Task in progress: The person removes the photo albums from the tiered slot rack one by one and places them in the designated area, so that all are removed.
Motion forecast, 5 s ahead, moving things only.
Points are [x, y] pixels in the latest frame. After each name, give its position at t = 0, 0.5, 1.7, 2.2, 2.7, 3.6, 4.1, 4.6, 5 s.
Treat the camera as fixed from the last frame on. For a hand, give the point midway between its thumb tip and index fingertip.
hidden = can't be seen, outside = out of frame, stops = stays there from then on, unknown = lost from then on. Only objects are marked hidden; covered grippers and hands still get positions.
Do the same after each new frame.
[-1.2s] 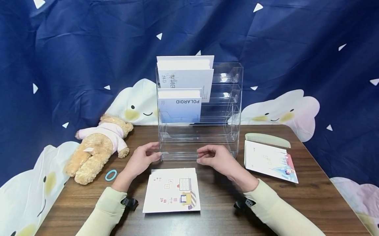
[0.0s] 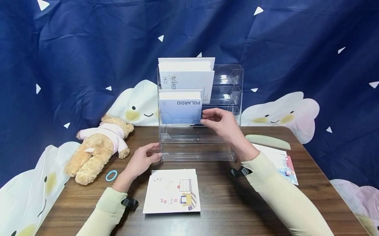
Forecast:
blue Polaroid photo album: [181, 110] [181, 110] [181, 110] [181, 110] [181, 110] [181, 109] [182, 105] [183, 103] [188, 99]
right hand: [207, 117] [207, 104] [205, 98] [204, 97] [203, 99] [202, 97] [204, 92] [205, 90] [212, 87]

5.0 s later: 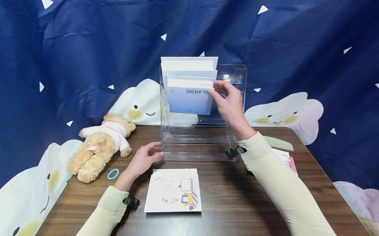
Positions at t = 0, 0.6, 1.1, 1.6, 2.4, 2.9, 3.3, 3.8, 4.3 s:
blue Polaroid photo album: [190, 98] [199, 102] [205, 107] [212, 116] [226, 131] [226, 148] [226, 163] [228, 174] [228, 182]
right hand: [215, 87] [224, 93] [231, 100] [238, 109] [253, 126] [253, 141] [252, 154] [254, 166] [253, 172]

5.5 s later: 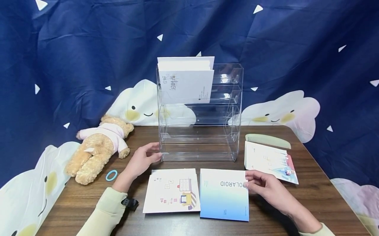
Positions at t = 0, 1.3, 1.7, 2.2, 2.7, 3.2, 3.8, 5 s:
right hand: [246, 178] [245, 178] [245, 179] [245, 180] [245, 180] [246, 179] [248, 170] [230, 127]

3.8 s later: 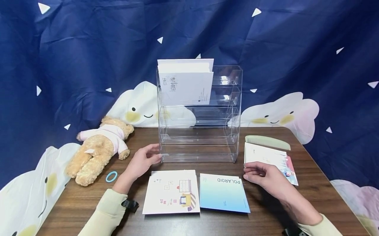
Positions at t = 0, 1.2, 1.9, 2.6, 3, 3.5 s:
right hand: [247, 171] [230, 128] [220, 97] [217, 75] [214, 74] [213, 74]

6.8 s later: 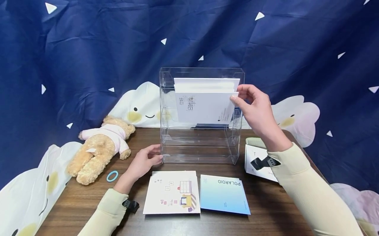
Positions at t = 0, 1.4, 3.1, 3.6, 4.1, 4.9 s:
white photo album with Chinese lettering: [206, 105] [254, 151] hidden [296, 207] [294, 207] [290, 208]
right hand: [238, 93] [290, 151] unknown

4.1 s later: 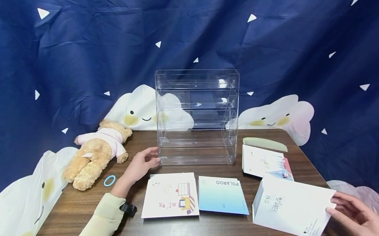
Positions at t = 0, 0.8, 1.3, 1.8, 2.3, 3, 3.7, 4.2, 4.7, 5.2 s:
white photo album with Chinese lettering: [291, 206] [288, 207] [287, 209] [286, 211] [282, 209] stops
right hand: [335, 200] [328, 196] [326, 198] [318, 197] [314, 198] [308, 196] stops

